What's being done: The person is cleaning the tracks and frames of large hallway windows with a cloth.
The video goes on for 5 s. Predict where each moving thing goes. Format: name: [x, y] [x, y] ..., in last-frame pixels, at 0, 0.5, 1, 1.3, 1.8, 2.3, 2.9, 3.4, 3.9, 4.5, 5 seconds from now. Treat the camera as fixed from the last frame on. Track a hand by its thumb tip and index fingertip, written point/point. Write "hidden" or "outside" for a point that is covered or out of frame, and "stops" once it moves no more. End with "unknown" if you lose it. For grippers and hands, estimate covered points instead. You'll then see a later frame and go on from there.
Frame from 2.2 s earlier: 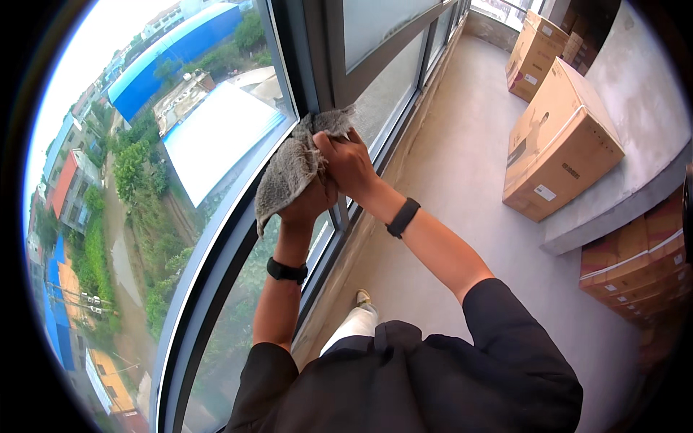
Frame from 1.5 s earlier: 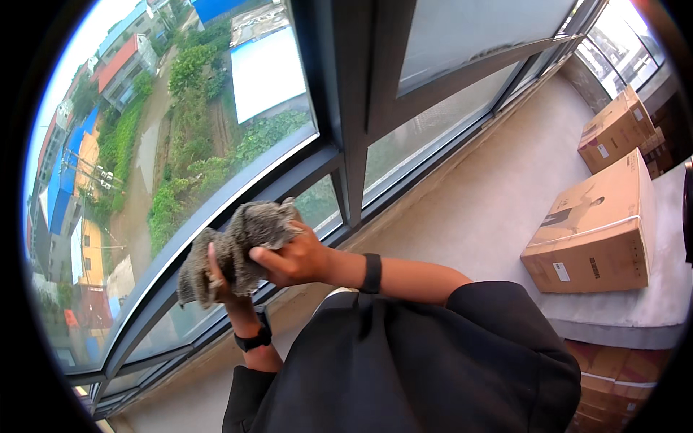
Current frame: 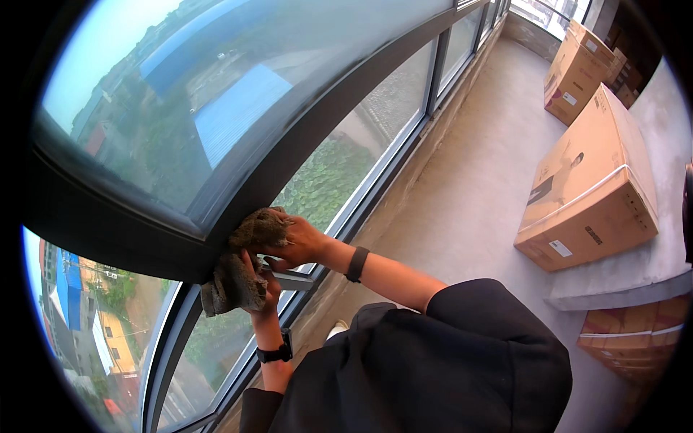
gray-brown cleaning cloth: [245, 262] [291, 185] [375, 103] [402, 70] [435, 42] [450, 19] [470, 11] [452, 14] [461, 14] [466, 15] [455, 18]
left hand: [259, 267]/[241, 248] [302, 193]/[291, 171] [379, 113]/[378, 92] [409, 76]/[408, 60] [439, 50]/[439, 37] [456, 30]/[447, 21] [476, 8]/[471, 5] [453, 15]/[450, 12] [459, 19]/[452, 9] [473, 15]/[466, 9] [460, 19]/[451, 16]
right hand: [266, 258]/[244, 248] [311, 179]/[295, 172] [386, 91]/[376, 85] [414, 70]/[407, 59] [446, 47]/[440, 36] [463, 23]/[455, 17] [480, 11]/[472, 7] [464, 22]/[455, 15] [469, 19]/[460, 12] [477, 17]/[467, 9] [469, 28]/[454, 15]

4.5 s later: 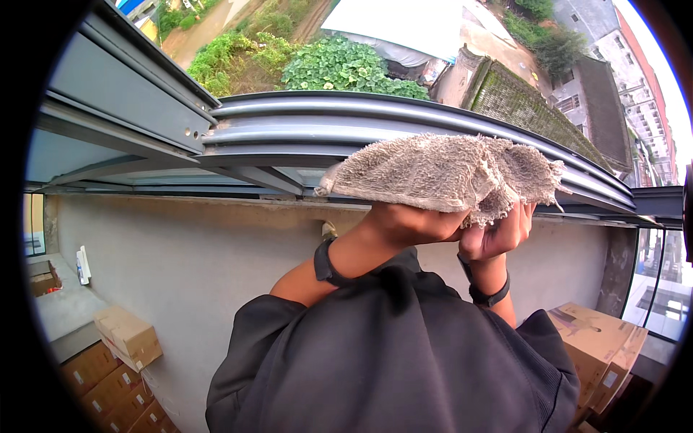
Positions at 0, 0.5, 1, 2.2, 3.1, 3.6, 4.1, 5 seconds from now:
gray-brown cleaning cloth: [449, 175] [274, 157] [214, 153] [611, 193] [618, 206] [564, 177] [292, 131] hidden
left hand: [470, 199]/[474, 167] [262, 177]/[238, 147] [255, 173]/[223, 137] [603, 208]/[619, 192] [618, 221]/[624, 211] [566, 193]/[573, 168] [302, 158]/[282, 135] unknown
right hand: [469, 217]/[487, 168] [258, 221]/[264, 153] [207, 211]/[215, 171] [614, 203]/[615, 207] [616, 205]/[621, 204] [562, 193]/[570, 177] [297, 188]/[297, 152] unknown

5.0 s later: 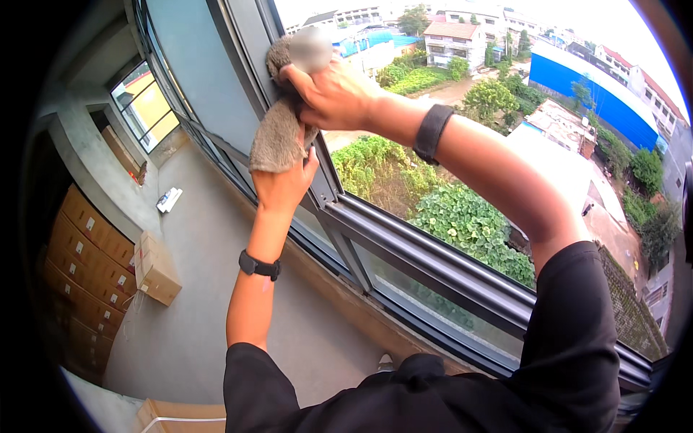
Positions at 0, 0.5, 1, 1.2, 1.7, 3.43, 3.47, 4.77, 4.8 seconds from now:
gray-brown cleaning cloth: [286, 117] [331, 183] [286, 134] [290, 146] [316, 197] [376, 223] [366, 218] [390, 241] [390, 239]
left hand: [311, 148]/[301, 111] [349, 222]/[334, 192] [310, 168]/[295, 141] [315, 178]/[302, 151] [315, 222]/[326, 194] [392, 264]/[373, 235] [382, 256]/[361, 229] [357, 230]/[339, 200] [359, 227]/[340, 200]
right hand: [304, 104]/[292, 78] [366, 188]/[347, 174] [287, 85]/[293, 63] [301, 100]/[302, 81] [343, 186]/[339, 176] [389, 243]/[381, 223] [377, 237]/[368, 219] [368, 265]/[396, 233] [363, 257]/[391, 230]

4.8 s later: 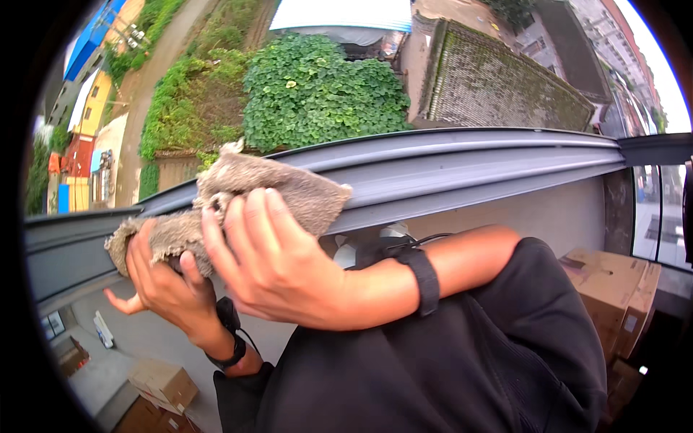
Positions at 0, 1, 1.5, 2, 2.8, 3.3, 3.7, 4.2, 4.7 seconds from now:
gray-brown cleaning cloth: [233, 206] [574, 151] [598, 150] [508, 144] [266, 214] [511, 184] [330, 283] [217, 278] [201, 228]
left hand: [188, 242]/[146, 224] [584, 179]/[556, 147] [614, 179]/[611, 148] [555, 200]/[519, 148] [308, 211]/[246, 196] [490, 217]/[502, 199] [326, 300]/[316, 296] [219, 296]/[212, 284] [230, 230]/[208, 221]
right hand: [232, 267]/[221, 206] [580, 176]/[579, 157] [622, 165]/[618, 147] [544, 169]/[553, 143] [334, 221]/[320, 201] [503, 202]/[520, 190] [377, 248]/[362, 256] [122, 199]/[94, 146] [220, 291]/[203, 287]

